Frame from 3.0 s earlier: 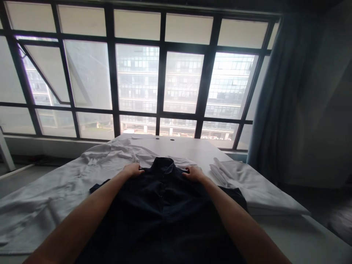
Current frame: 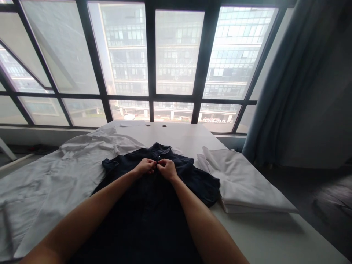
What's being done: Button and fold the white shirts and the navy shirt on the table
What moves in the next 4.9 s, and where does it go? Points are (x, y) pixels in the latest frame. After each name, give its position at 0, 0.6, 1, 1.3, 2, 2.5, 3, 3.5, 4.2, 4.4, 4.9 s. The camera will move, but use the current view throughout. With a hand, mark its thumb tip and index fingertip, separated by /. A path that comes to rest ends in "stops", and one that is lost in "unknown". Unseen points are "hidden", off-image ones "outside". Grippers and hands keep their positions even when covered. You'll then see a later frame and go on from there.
navy short-sleeved shirt: (149, 204) (152, 202) (151, 202) (151, 202) (151, 207) (150, 207) (150, 205) (149, 205) (151, 203) (150, 204) (146, 212)
left hand: (160, 161)/(157, 166) (158, 163)/(158, 167) (157, 162)/(158, 166) (157, 163)/(158, 166) (155, 165)/(154, 160) (156, 166)/(156, 163) (155, 165)/(153, 160) (154, 165)/(152, 163) (154, 165)/(155, 163) (155, 166)/(156, 165) (150, 169)/(152, 170)
right hand: (157, 165)/(156, 165) (156, 166)/(158, 166) (152, 167)/(157, 166) (152, 168)/(156, 167) (158, 166)/(158, 166) (158, 166)/(159, 168) (156, 166)/(158, 168) (157, 165)/(159, 167) (159, 165)/(159, 167) (158, 166)/(159, 168) (151, 180)/(155, 180)

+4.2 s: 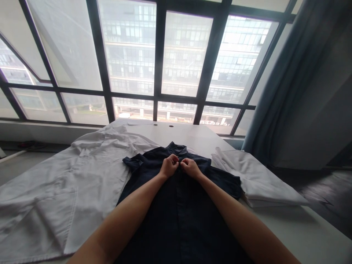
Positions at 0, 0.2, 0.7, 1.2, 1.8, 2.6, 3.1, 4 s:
navy short-sleeved shirt: (178, 200) (177, 201) (174, 208) (178, 208) (178, 207) (178, 211) stops
left hand: (178, 163)/(179, 162) (177, 165)/(178, 163) (173, 168)/(174, 168) (176, 178)/(178, 179) (181, 177)/(177, 181) (181, 175)/(178, 180) stops
right hand: (181, 163)/(181, 165) (181, 164)/(181, 167) (176, 178)/(180, 178) (181, 176)/(182, 179) (182, 175)/(181, 177) (181, 173)/(180, 175) (180, 176)/(179, 176) (178, 175)/(180, 178)

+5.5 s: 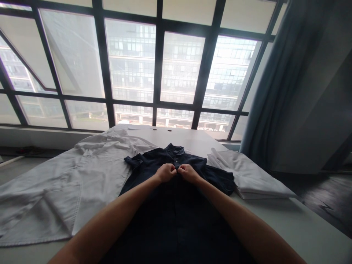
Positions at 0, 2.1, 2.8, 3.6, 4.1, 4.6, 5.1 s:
navy short-sleeved shirt: (175, 203) (166, 192) (163, 192) (167, 192) stops
right hand: (178, 170)/(180, 174) (173, 151)/(175, 151) (162, 158)/(161, 158) (171, 148)/(170, 151) (175, 144)/(174, 145) stops

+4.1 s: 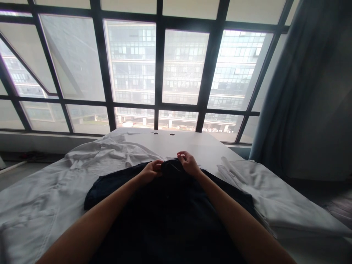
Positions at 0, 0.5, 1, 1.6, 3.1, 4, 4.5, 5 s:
navy short-sleeved shirt: (168, 221) (167, 222) (168, 222) (169, 222) (170, 224) (169, 217) (166, 214) (166, 195)
left hand: (165, 175)/(164, 166) (165, 168)/(165, 160) (166, 166)/(165, 166) (170, 167)/(169, 167) (167, 182)/(167, 173) (158, 155)/(157, 149) unknown
right hand: (177, 156)/(176, 155) (179, 154)/(177, 155) (177, 154)/(177, 155) (179, 160)/(182, 164) (184, 168)/(182, 167) (184, 154)/(183, 143) (182, 169)/(181, 155) (179, 143)/(180, 141)

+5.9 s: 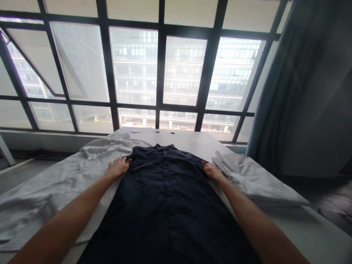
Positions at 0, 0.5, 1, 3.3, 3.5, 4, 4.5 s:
navy short-sleeved shirt: (168, 198) (166, 194) (165, 190) (163, 196) (166, 192) (164, 191) (163, 188)

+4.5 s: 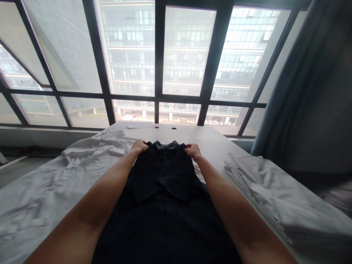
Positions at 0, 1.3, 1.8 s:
navy short-sleeved shirt: (164, 199) (169, 229) outside
left hand: (149, 148)/(147, 146) (117, 214)/(111, 202) outside/(97, 263)

